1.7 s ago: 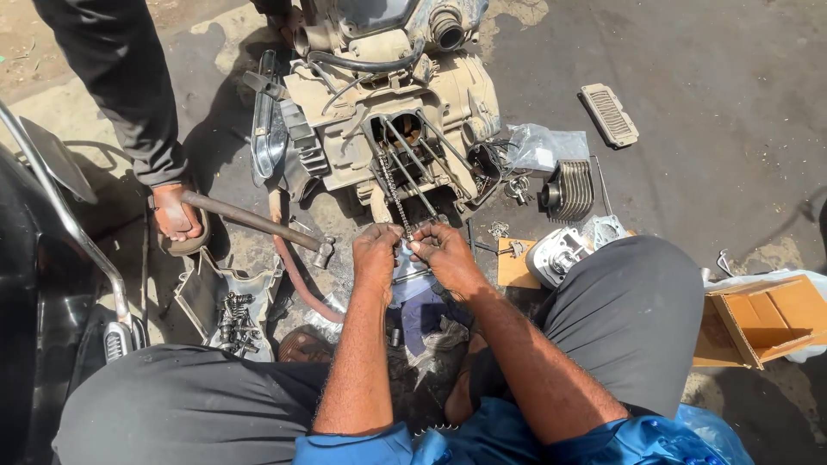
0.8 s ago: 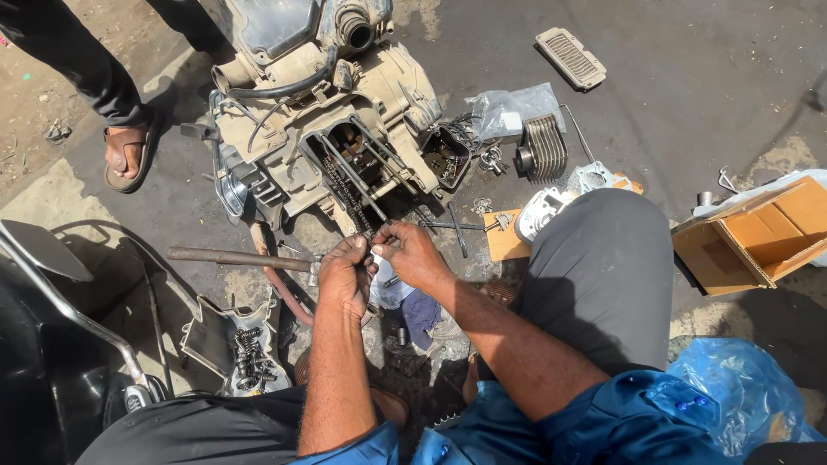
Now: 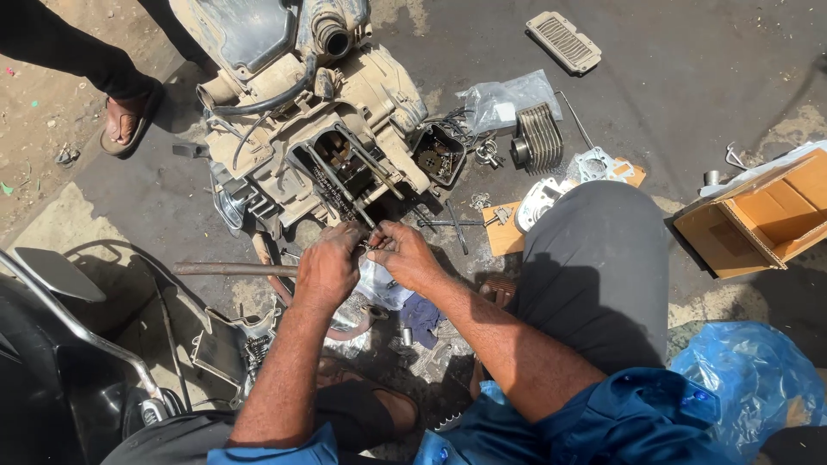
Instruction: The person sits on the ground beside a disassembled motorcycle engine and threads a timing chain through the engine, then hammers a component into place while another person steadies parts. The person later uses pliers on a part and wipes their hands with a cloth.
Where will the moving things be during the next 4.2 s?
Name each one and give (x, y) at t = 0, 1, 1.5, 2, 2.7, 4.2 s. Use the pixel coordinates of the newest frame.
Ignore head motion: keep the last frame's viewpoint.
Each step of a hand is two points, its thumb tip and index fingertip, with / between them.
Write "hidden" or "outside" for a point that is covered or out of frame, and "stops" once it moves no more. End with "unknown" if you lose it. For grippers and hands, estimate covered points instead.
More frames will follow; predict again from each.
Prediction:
metal timing chain: (336, 198) (322, 190) (313, 188) (309, 191) (317, 219) (312, 224)
left hand: (347, 254)/(362, 231) (334, 240)/(343, 225) (331, 240)/(341, 228) (318, 242)/(340, 231) (339, 265)/(337, 263) (333, 261)/(333, 253)
right hand: (369, 256)/(374, 247) (363, 241)/(361, 248) (358, 242)/(357, 251) (356, 250)/(359, 250) (351, 267)/(350, 255) (347, 271)/(342, 257)

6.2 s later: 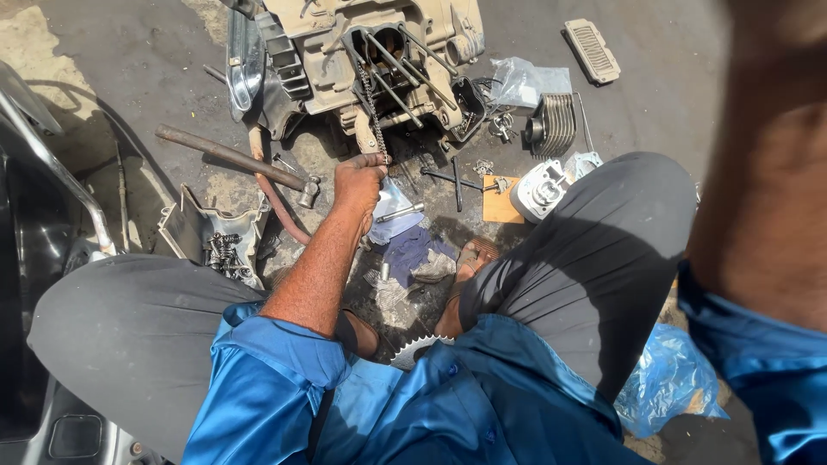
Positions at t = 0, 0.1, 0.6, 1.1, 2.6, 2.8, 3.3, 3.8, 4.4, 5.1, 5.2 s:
metal timing chain: (373, 116) (374, 122) (367, 144) (375, 137) (370, 136) (365, 132) (365, 123) (362, 126) (369, 131) stops
left hand: (385, 169)/(387, 159) (384, 174)/(386, 163) (377, 191)/(379, 185) (383, 185)/(385, 185) (377, 163)/(377, 178) (380, 175)/(377, 168) (383, 174)/(383, 162) (377, 168)/(378, 166) (375, 173)/(376, 168) (377, 169)/(370, 163) (373, 167)/(367, 160)

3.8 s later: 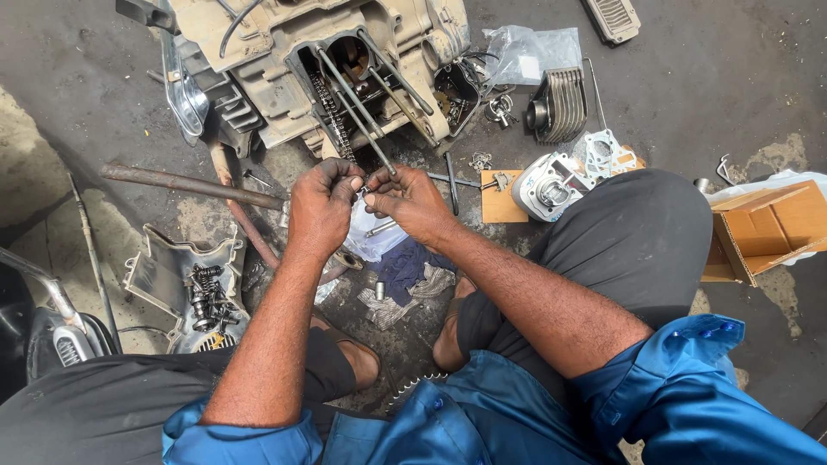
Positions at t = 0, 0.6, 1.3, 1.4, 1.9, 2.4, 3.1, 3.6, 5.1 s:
metal timing chain: (336, 129) (346, 134) (342, 135) (342, 135) (349, 137) (351, 129) (365, 127) (364, 124) (349, 130)
left hand: (357, 179)/(358, 176) (355, 184)/(356, 177) (357, 180)/(349, 170) (352, 177)/(346, 167) (348, 185)/(347, 180) (350, 198)/(340, 186) (358, 201)/(349, 192) (358, 214)/(343, 209) (374, 210)/(352, 191)
right hand: (367, 197)/(369, 189) (363, 206)/(370, 197) (366, 196)/(370, 194) (364, 200)/(368, 192) (364, 201)/(360, 190) (356, 194)/(347, 178) (359, 192)/(361, 185) (358, 198)/(361, 190) (364, 205)/(362, 192)

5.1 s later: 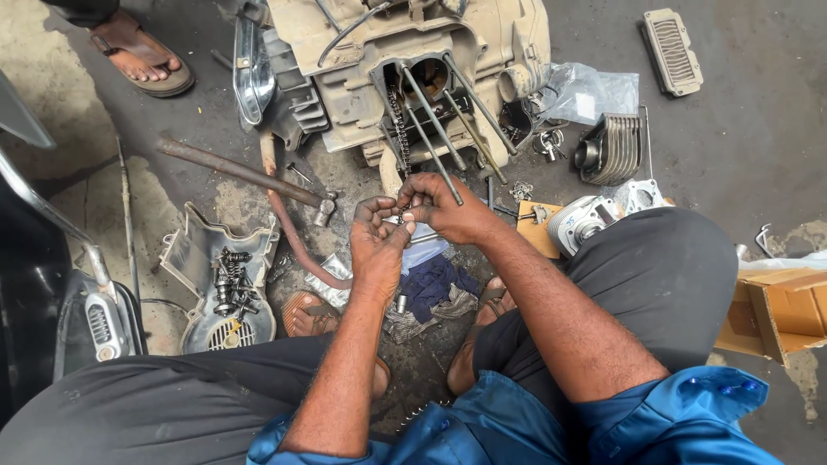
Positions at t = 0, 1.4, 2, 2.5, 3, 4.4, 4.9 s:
metal timing chain: (402, 145) (395, 150) (395, 152) (406, 150) (425, 154) (420, 132) (431, 142)
small bluish plastic bag with white label: (423, 249) (423, 249) (423, 249) (423, 249) (423, 249) (443, 258) (440, 274)
chrome socket extension bar: (423, 239) (423, 239) (423, 239) hidden hidden (439, 238) (434, 242)
left hand: (414, 226)/(395, 204) (394, 225)/(390, 230) (391, 229)/(389, 230) (418, 213)/(418, 216) (435, 208)/(434, 209) (445, 279)/(431, 277) (388, 226)/(388, 235)
right hand: (404, 219)/(404, 206) (401, 214)/(392, 202) (401, 214)/(392, 205) (420, 208)/(419, 181) (434, 193)/(436, 193) (442, 174)/(451, 168) (436, 182)/(448, 180)

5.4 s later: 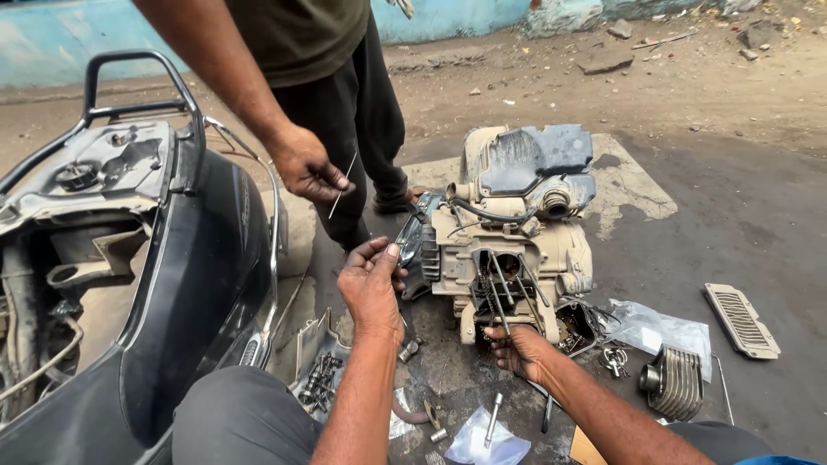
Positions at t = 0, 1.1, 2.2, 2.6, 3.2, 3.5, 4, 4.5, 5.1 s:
metal timing chain: (492, 305) (487, 309) (465, 286) (462, 278) (456, 270) (465, 278) (468, 288) (434, 293) (447, 274)
small bluish plastic bag with white label: (487, 440) (487, 440) (487, 440) (487, 440) (462, 402) (463, 414) (467, 425) stops
left hand: (390, 246)/(381, 240) (361, 180)/(342, 174) (344, 176)/(355, 188) (392, 256)/(390, 257) (448, 418)/(442, 409) (464, 427)/(464, 419) (474, 322)/(468, 322) (422, 310)/(424, 315) (429, 286)/(431, 293)
right hand: (486, 329)/(493, 334) (476, 339)/(486, 345) (461, 315)/(470, 320) (464, 308)/(474, 308) (476, 303)/(472, 301) (474, 307)/(476, 303) (482, 325)/(479, 322) (483, 343)/(484, 346) (480, 337)/(479, 337)

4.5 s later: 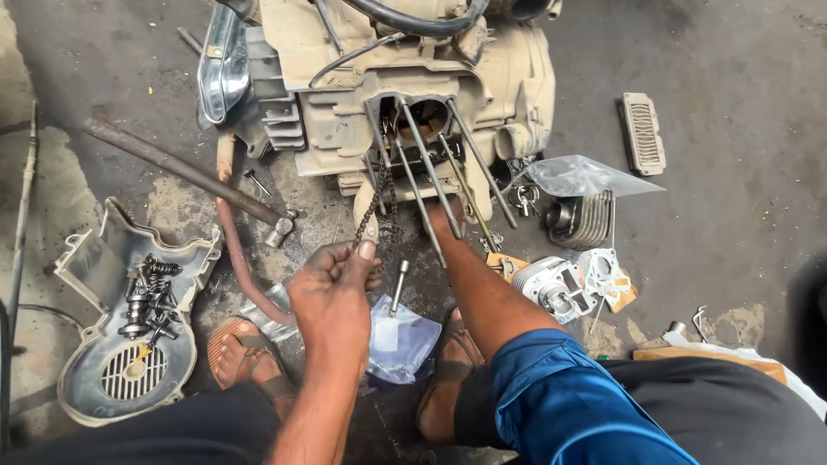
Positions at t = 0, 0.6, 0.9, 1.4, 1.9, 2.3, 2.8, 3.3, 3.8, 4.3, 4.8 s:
metal timing chain: (380, 211) (403, 177) (409, 193) (428, 187) (423, 177) (428, 181) (439, 178) (432, 183) (428, 179) stops
left hand: (366, 245)/(369, 251) (376, 207)/(379, 216) (409, 220)/(408, 224) (441, 196)/(435, 203) (429, 183)/(424, 190) (442, 183)/(432, 188) (453, 225)/(446, 227) (412, 207)/(407, 208) (409, 208)/(403, 207) stops
right hand: (409, 219)/(409, 220) (404, 211)/(402, 210) (423, 207)/(419, 203) (439, 236)/(438, 225) (410, 223)/(414, 209) (418, 228)/(418, 211) (466, 216)/(454, 219) (436, 226)/(438, 216) (429, 221)/(441, 215) (432, 221)/(445, 218) (432, 221)/(447, 220)

